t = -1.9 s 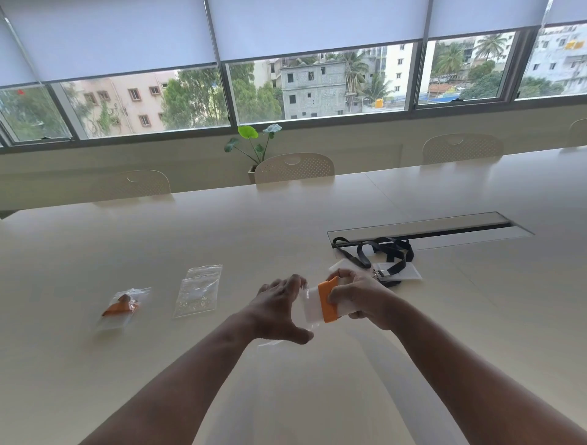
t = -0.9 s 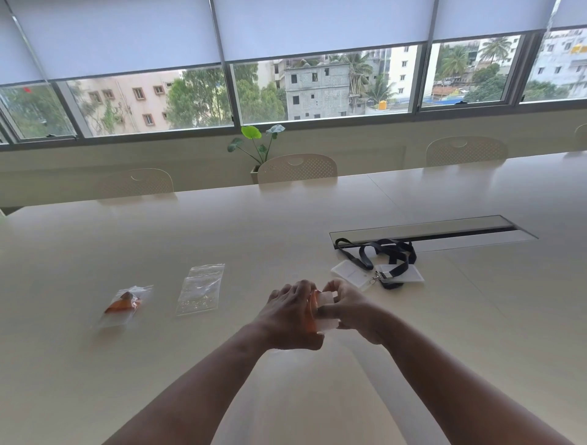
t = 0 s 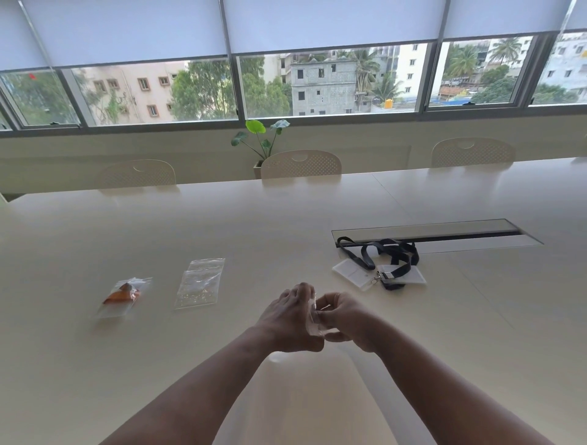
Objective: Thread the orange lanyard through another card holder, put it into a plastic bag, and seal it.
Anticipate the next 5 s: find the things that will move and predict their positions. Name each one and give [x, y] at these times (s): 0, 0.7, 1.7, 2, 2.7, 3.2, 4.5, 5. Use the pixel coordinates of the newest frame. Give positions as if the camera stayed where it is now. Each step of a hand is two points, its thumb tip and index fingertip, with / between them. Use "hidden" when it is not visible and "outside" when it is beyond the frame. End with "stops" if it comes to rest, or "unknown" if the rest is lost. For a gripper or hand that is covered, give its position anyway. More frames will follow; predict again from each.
card holder wrapped in orange lanyard: [314, 318] [292, 338] [289, 344] stops
clear plastic zip bag: [315, 322] [293, 340] [291, 345] [292, 347] stops
left hand: [322, 341]/[312, 298] [303, 312]/[302, 315] [301, 312]/[299, 316] [301, 313]/[300, 317] [302, 315]/[300, 320] stops
right hand: [309, 315]/[313, 313] [312, 322]/[314, 322] [308, 323]/[309, 326] [310, 320]/[311, 316] [308, 321]/[309, 321] stops

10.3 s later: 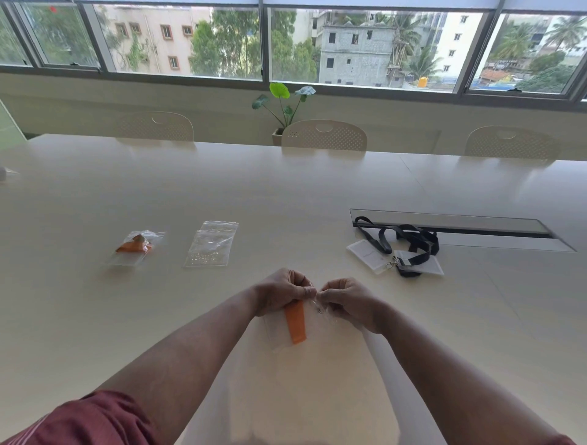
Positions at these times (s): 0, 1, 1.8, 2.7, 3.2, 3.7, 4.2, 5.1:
card holder wrapped in orange lanyard: [294, 320] [294, 320] [296, 321] [296, 326] [297, 324] [301, 324] [315, 316] [326, 329]
clear plastic zip bag: [298, 322] [298, 322] [299, 322] [298, 327] [299, 325] [301, 324] [315, 320] [328, 333]
left hand: [317, 294]/[314, 297] [315, 293]/[313, 297] [316, 294]/[313, 296] [315, 303]/[312, 300] [317, 303]/[313, 301] [311, 288]/[312, 294] [295, 287]/[298, 284] [317, 298]/[315, 301]
right hand: [316, 298]/[320, 303] [316, 298]/[320, 304] [319, 303]/[322, 305] [318, 306]/[319, 308] [316, 300]/[319, 307] [318, 299]/[322, 304] [325, 294]/[326, 286] [320, 295]/[320, 300]

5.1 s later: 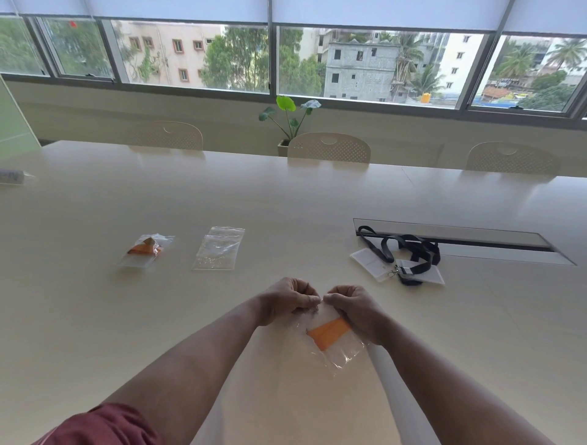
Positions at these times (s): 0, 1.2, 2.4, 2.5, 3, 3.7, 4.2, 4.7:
card holder wrapped in orange lanyard: [328, 333] [330, 339] [328, 333] [326, 333] [327, 336] [329, 331] [327, 304] [282, 281]
clear plastic zip bag: [330, 337] [331, 342] [331, 337] [329, 337] [330, 338] [331, 335] [325, 309] [283, 285]
left hand: [320, 302]/[318, 305] [319, 308]/[319, 310] [319, 304]/[317, 307] [318, 305]/[316, 307] [320, 304]/[317, 309] [320, 299]/[313, 292] [315, 308]/[303, 289] [268, 288]/[262, 279]
right hand: [323, 300]/[324, 304] [321, 304]/[323, 306] [325, 297]/[329, 303] [327, 298]/[330, 303] [322, 299]/[325, 307] [326, 298]/[330, 302] [338, 280]/[338, 283] [287, 285]/[288, 282]

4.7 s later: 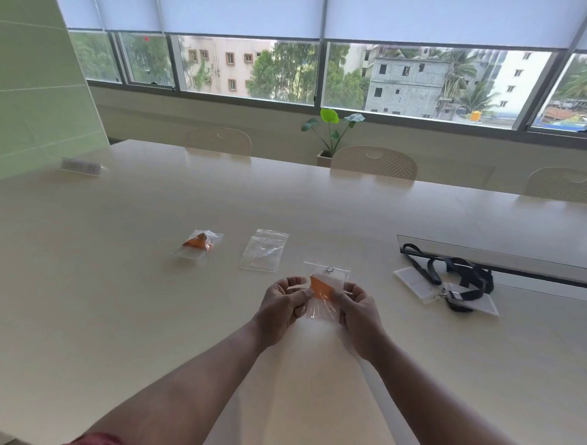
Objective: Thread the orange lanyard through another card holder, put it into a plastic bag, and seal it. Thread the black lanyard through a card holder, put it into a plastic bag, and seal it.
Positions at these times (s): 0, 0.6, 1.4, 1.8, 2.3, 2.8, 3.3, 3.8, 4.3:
card holder wrapped in orange lanyard: [324, 289] [224, 261] [207, 246] stops
clear plastic zip bag: [324, 294] [224, 263] [210, 243] [209, 242] [206, 243] [203, 247] stops
left hand: [312, 294]/[305, 285] [203, 261]/[196, 253] [200, 252]/[192, 231] [201, 251]/[191, 231] [216, 265]/[212, 244] [294, 292]/[291, 269] [398, 310]/[396, 287] [437, 311]/[419, 280] [431, 311]/[423, 273]
right hand: [331, 294]/[331, 290] [222, 269]/[239, 247] [204, 263]/[212, 246] [203, 263]/[212, 244] [226, 271]/[234, 253] [313, 295]/[317, 275] [430, 313]/[428, 295] [448, 305]/[444, 287] [451, 300]/[456, 302]

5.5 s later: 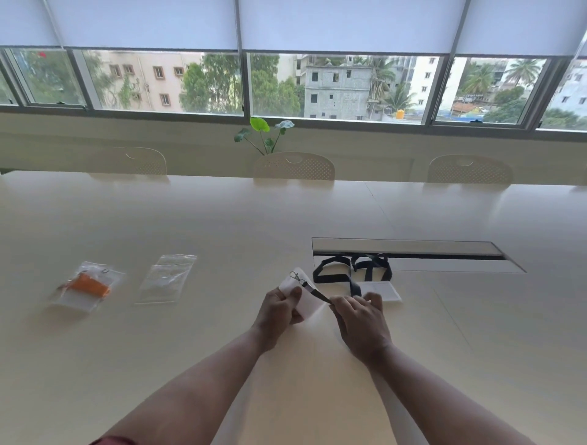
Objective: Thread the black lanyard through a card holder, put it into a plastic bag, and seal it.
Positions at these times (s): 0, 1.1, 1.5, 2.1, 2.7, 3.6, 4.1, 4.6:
card holder with black lanyard: [304, 294] [238, 281] [242, 272] [234, 273] [261, 292] [243, 242] [237, 234] [234, 264]
left hand: [298, 290]/[306, 295] [230, 263]/[230, 264] [229, 263]/[226, 260] [231, 271]/[217, 265] [241, 294]/[229, 281] [229, 238]/[214, 233] [224, 229]/[212, 225] [225, 258]/[214, 253]
right hand: [335, 305]/[333, 306] [228, 291]/[260, 285] [231, 282]/[248, 264] [250, 277]/[246, 277] [267, 263]/[265, 266] [247, 311]/[237, 295] [233, 271]/[230, 265] [243, 244]/[233, 235]

